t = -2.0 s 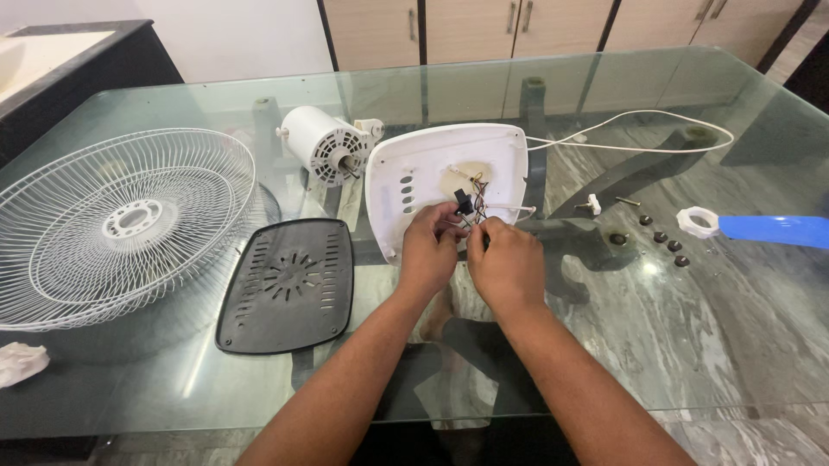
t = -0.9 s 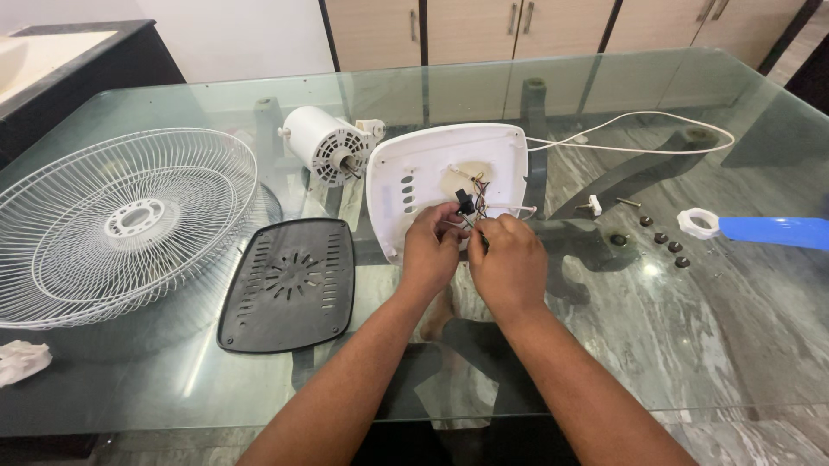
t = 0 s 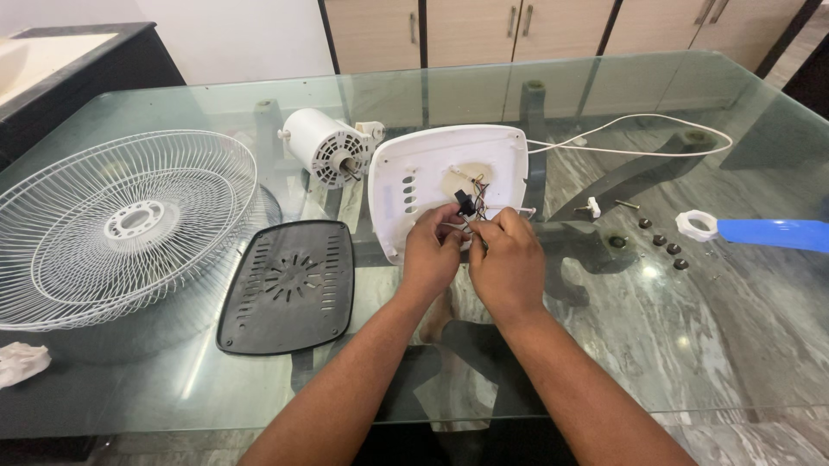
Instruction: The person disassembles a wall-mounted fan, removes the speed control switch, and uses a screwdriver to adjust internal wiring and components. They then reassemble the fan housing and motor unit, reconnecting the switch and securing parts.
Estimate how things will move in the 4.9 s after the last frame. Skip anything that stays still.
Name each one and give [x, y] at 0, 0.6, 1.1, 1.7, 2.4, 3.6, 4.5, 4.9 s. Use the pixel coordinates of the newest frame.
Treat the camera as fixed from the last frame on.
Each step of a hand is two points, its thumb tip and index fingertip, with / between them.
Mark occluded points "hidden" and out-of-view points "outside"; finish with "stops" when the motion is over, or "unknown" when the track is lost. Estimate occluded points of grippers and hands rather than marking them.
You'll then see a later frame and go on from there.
right hand: [474, 236]/[472, 225] [476, 236]/[476, 223] [476, 236]/[480, 225] [491, 229]/[484, 228] [480, 234]/[484, 223] stops

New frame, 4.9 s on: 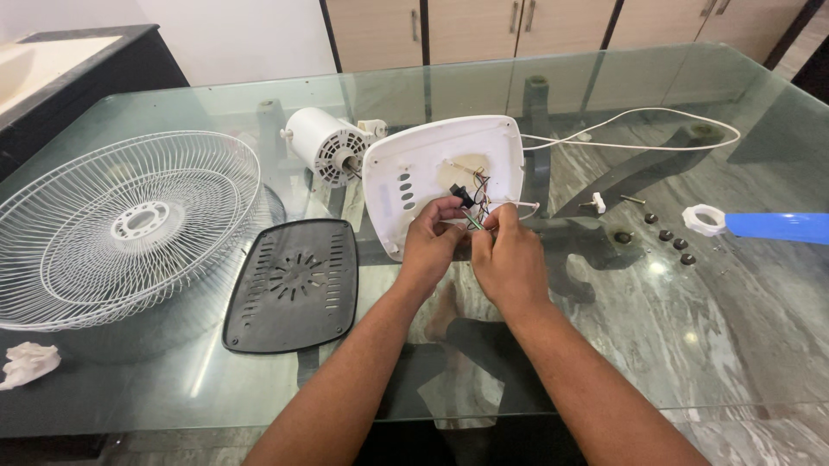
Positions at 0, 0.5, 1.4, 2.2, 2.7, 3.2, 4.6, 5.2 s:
green-handled screwdriver: [479, 227] [486, 231] [483, 228] [490, 227] [492, 225] [493, 227] [500, 229] [504, 230]
left hand: [461, 228]/[460, 204] [458, 228]/[453, 201] [456, 227]/[445, 201] [403, 192]/[397, 191] [403, 201]/[401, 193] stops

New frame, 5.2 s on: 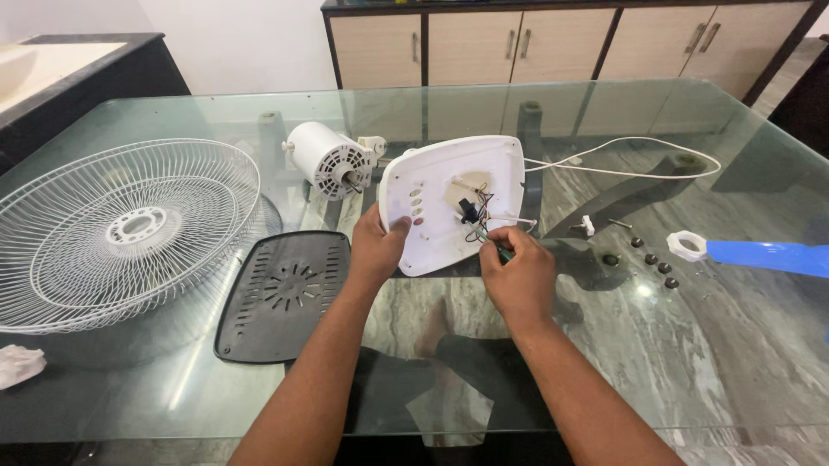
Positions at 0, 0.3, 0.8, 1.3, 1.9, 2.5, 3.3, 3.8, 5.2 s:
green-handled screwdriver: [499, 249] [499, 247] [499, 250] [500, 248] [495, 247] [493, 248] [495, 241] [477, 228] [473, 225]
right hand: [489, 244]/[492, 239] [490, 243]/[493, 240] [491, 242]/[493, 242] [485, 247]/[491, 239] [483, 239]/[487, 237] [482, 247]/[488, 238] [482, 237]/[491, 237] [464, 239]/[463, 209] [465, 232]/[469, 210]

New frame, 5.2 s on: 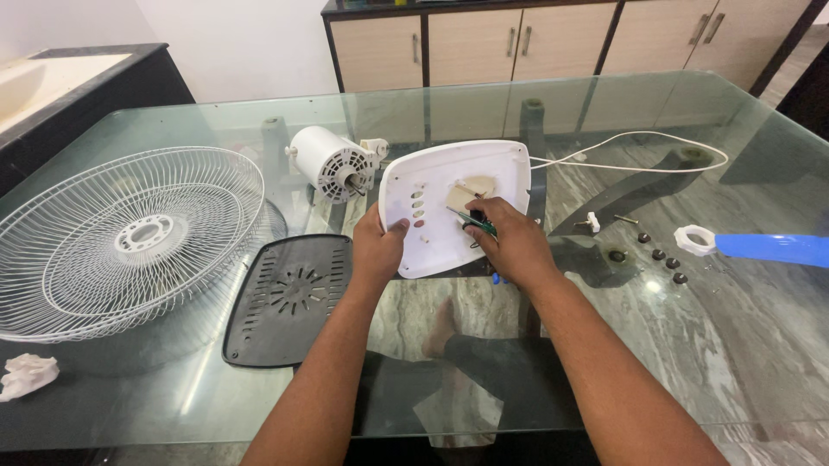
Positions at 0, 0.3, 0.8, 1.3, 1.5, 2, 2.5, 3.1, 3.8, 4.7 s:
white fan base housing with motor: [453, 207] [451, 206] [440, 206] [440, 206] [439, 204] [445, 207] [448, 208] [449, 208] [446, 207] [429, 211]
green-handled screwdriver: [477, 224] [484, 226] [504, 212] [573, 236] [601, 252] [645, 278] [632, 282] [634, 285] [519, 276] [624, 295]
small black capacitor: [477, 217] [481, 223] [496, 207] [573, 239] [598, 256] [635, 294] [624, 277] [624, 278] hidden [492, 275]
speed switch with blue buttons: [496, 276] [496, 276] [496, 276] [513, 268] [531, 273] [569, 285] [569, 284] [567, 283] hidden [534, 304]
left hand: [405, 223]/[403, 208] [400, 221]/[398, 207] [394, 222]/[392, 208] [398, 219]/[396, 205] [398, 220]/[396, 206] [400, 217]/[399, 199] [404, 220]/[402, 202] [404, 222]/[404, 201] [399, 220]/[395, 203] [382, 214]/[354, 190]
right hand: [469, 231]/[472, 209] [472, 237]/[475, 213] [491, 217]/[491, 207] [559, 243]/[564, 231] [587, 262]/[592, 255] [631, 288]/[633, 279] [624, 292]/[624, 279] [620, 291]/[621, 274] [515, 287]/[504, 262] [613, 299]/[622, 297]

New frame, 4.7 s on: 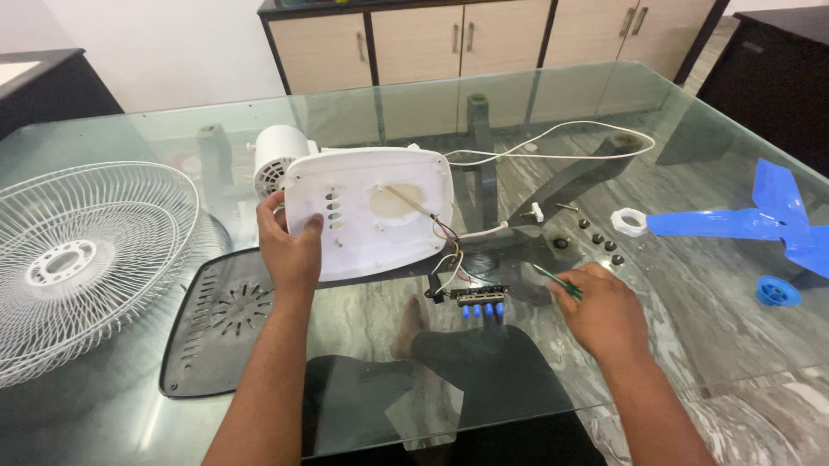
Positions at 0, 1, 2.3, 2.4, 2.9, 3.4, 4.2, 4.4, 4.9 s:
white fan base housing with motor: [368, 214] [345, 195] [328, 179] [331, 181] [359, 202] [376, 216] [359, 215] stops
green-handled screwdriver: [562, 283] [475, 198] [406, 240] [402, 244] [460, 227] [452, 225] [509, 211] [502, 221] [496, 218]
small black capacitor: [435, 287] [435, 287] [435, 287] [435, 287] [435, 287] [435, 287] [435, 287] [435, 287] [410, 266]
speed switch with blue buttons: [479, 299] [479, 299] [369, 285] [361, 288] [407, 283] [403, 272] [357, 301] stops
left hand: [318, 220]/[285, 197] [283, 213]/[297, 204] [238, 204]/[268, 186] [240, 202]/[271, 186] [272, 203]/[298, 197] [299, 205]/[314, 205] [329, 225]/[300, 190] [394, 240]/[399, 229] [430, 289]/[427, 249]
right hand: [552, 289]/[561, 285] [463, 200]/[465, 191] [367, 257]/[388, 244] [363, 268]/[383, 236] [429, 215]/[427, 222] [418, 223]/[443, 213] [484, 188]/[497, 199] [487, 186]/[480, 209] [483, 196]/[480, 180]

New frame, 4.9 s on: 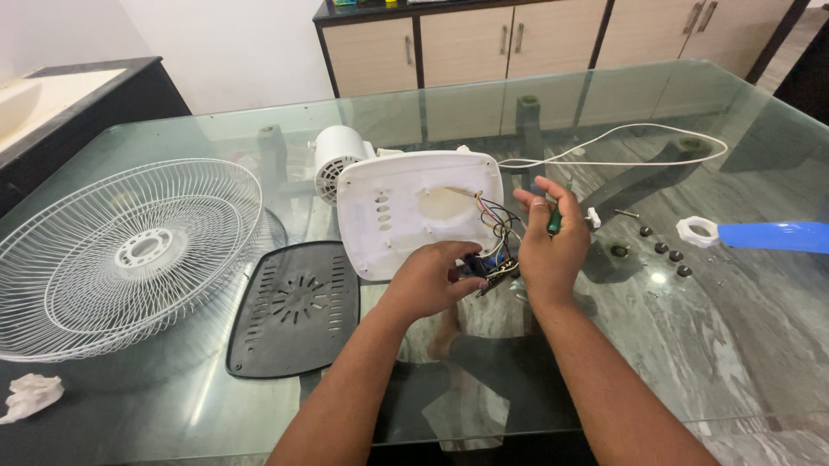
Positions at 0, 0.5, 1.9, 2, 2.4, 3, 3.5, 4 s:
green-handled screwdriver: [554, 220] [581, 212] [467, 237] [476, 235] [523, 223] [522, 219] [492, 227] [492, 223]
small black capacitor: [471, 265] [431, 223] [434, 253] [442, 244] [494, 216] [496, 219] [469, 236] [462, 240]
left hand: [483, 290]/[479, 250] [435, 242]/[434, 207] [398, 212]/[415, 252] [392, 208]/[416, 248] [392, 207]/[405, 196] [440, 244]/[443, 215] [465, 251]/[456, 234] [454, 248]/[447, 225]
right hand: [541, 198]/[537, 182] [550, 195]/[573, 181] [427, 269]/[434, 236] [433, 260]/[444, 228] [483, 221]/[501, 197] [482, 226]/[501, 203] [460, 243]/[474, 221] [469, 246]/[467, 221]

